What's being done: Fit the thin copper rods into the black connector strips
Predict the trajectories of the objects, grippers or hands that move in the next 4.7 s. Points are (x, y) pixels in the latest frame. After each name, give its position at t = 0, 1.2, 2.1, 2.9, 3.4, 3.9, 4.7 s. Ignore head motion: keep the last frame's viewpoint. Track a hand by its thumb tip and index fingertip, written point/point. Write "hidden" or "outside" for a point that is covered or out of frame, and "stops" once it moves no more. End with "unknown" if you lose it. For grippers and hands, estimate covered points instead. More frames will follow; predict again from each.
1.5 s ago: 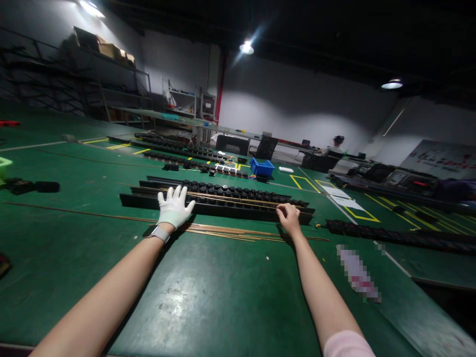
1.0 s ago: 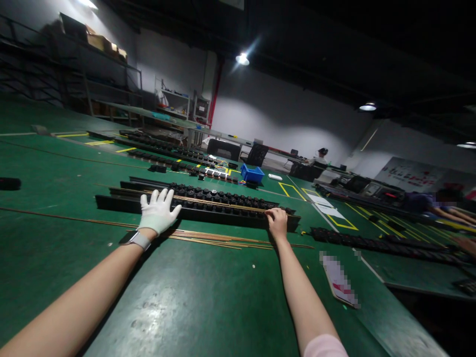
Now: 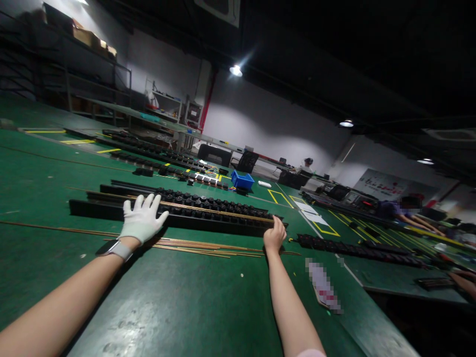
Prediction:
right hand: (271, 231)/(273, 215) (264, 235)/(261, 214) (259, 234)/(255, 213) (252, 233)/(248, 212) (245, 232)/(240, 213) (238, 232)/(232, 212) (229, 230)/(224, 210)

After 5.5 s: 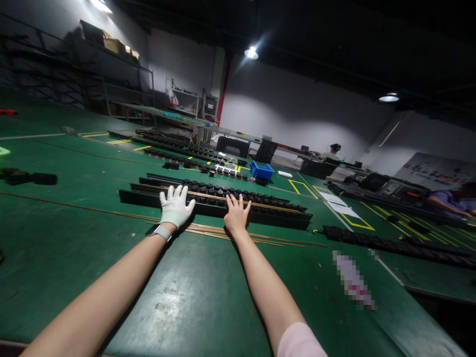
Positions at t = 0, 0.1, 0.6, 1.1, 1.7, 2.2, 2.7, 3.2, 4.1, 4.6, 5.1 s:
right hand: (230, 213)/(227, 195) (228, 212)/(224, 193) (221, 211)/(218, 194) (214, 209)/(211, 193) (202, 206)/(200, 191) (190, 202)/(189, 190) (190, 203)/(189, 190) (193, 203)/(192, 190) stops

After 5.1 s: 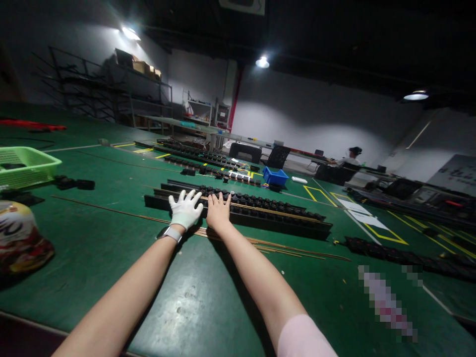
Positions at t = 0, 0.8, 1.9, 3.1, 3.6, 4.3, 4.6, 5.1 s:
right hand: (210, 211)/(209, 195) (214, 212)/(211, 197) (226, 214)/(223, 198) (245, 219)/(241, 202) (265, 224)/(259, 207) (270, 225)/(267, 206) (271, 226)/(266, 207) (280, 229)/(275, 209)

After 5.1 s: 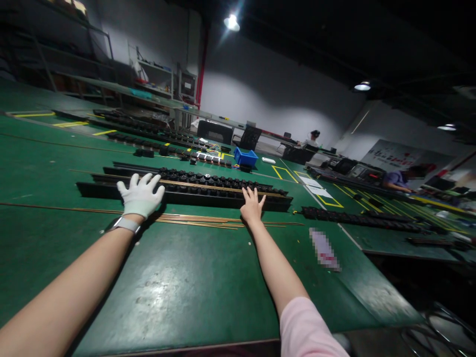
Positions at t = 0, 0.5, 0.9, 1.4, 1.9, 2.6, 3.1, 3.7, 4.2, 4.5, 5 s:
left hand: (163, 187)/(161, 175) (163, 187)/(161, 175) (162, 186)/(161, 175) (162, 187)/(161, 175) (162, 187)/(161, 174) (162, 187)/(159, 176) (161, 186)/(159, 176) (169, 181)/(167, 165) (188, 200)/(191, 183) (187, 199)/(190, 184) (184, 202)/(190, 181)
right hand: (247, 207)/(243, 189) (249, 207)/(244, 188) (254, 207)/(250, 189) (261, 207)/(262, 187) (261, 209)/(258, 191) (268, 211)/(267, 192) (274, 211)/(275, 192) (261, 206)/(257, 186) (252, 206)/(250, 190) stops

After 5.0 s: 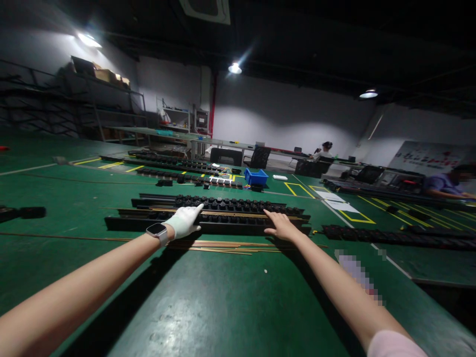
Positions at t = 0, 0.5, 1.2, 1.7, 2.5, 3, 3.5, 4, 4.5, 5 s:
black connector strip: (212, 221) (213, 221) (223, 192) (226, 186) (229, 192) (228, 195) (228, 196) (221, 195) stops
black connector strip: (216, 208) (216, 208) (216, 208) (216, 208) (216, 208) (229, 208) (226, 216) (219, 213) stops
long thin copper rod: (215, 212) (216, 213) (224, 184) (227, 182) (229, 188) (229, 191) (229, 193) (222, 192) stops
left hand: (199, 226)/(203, 205) (201, 232)/(206, 212) (205, 198)/(208, 178) (211, 192)/(211, 180) (219, 190)/(213, 188) (218, 190)/(211, 192) (217, 188)/(213, 188) (224, 206)/(228, 202) (219, 250)/(219, 251) (218, 251)/(218, 251)
right hand: (267, 230)/(263, 210) (266, 233)/(260, 213) (267, 202)/(266, 189) (257, 195)/(256, 184) (252, 191)/(253, 191) unknown

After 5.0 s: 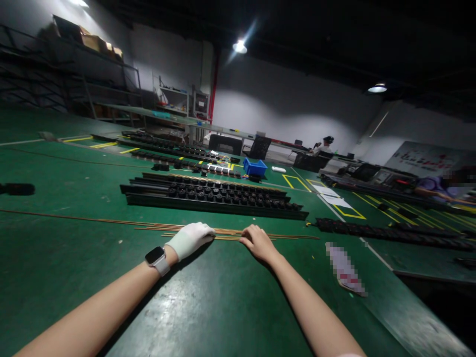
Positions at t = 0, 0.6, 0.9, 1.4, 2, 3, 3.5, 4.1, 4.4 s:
short thin copper rod: hidden (231, 234) (230, 226) (205, 224) (206, 202) (208, 186) stops
short thin copper rod: hidden (245, 240) (264, 241) (270, 246) (269, 264) stops
left hand: (213, 237)/(214, 238) (213, 236)/(213, 238) (205, 230)/(216, 225) (208, 230)/(219, 225) (205, 204)/(210, 203) (204, 187)/(200, 184) stops
right hand: (240, 239)/(243, 238) (242, 238)/(246, 239) (248, 229)/(246, 232) (233, 232)/(228, 223) (230, 213)/(221, 207) (221, 189)/(212, 186) (221, 190)/(213, 188) stops

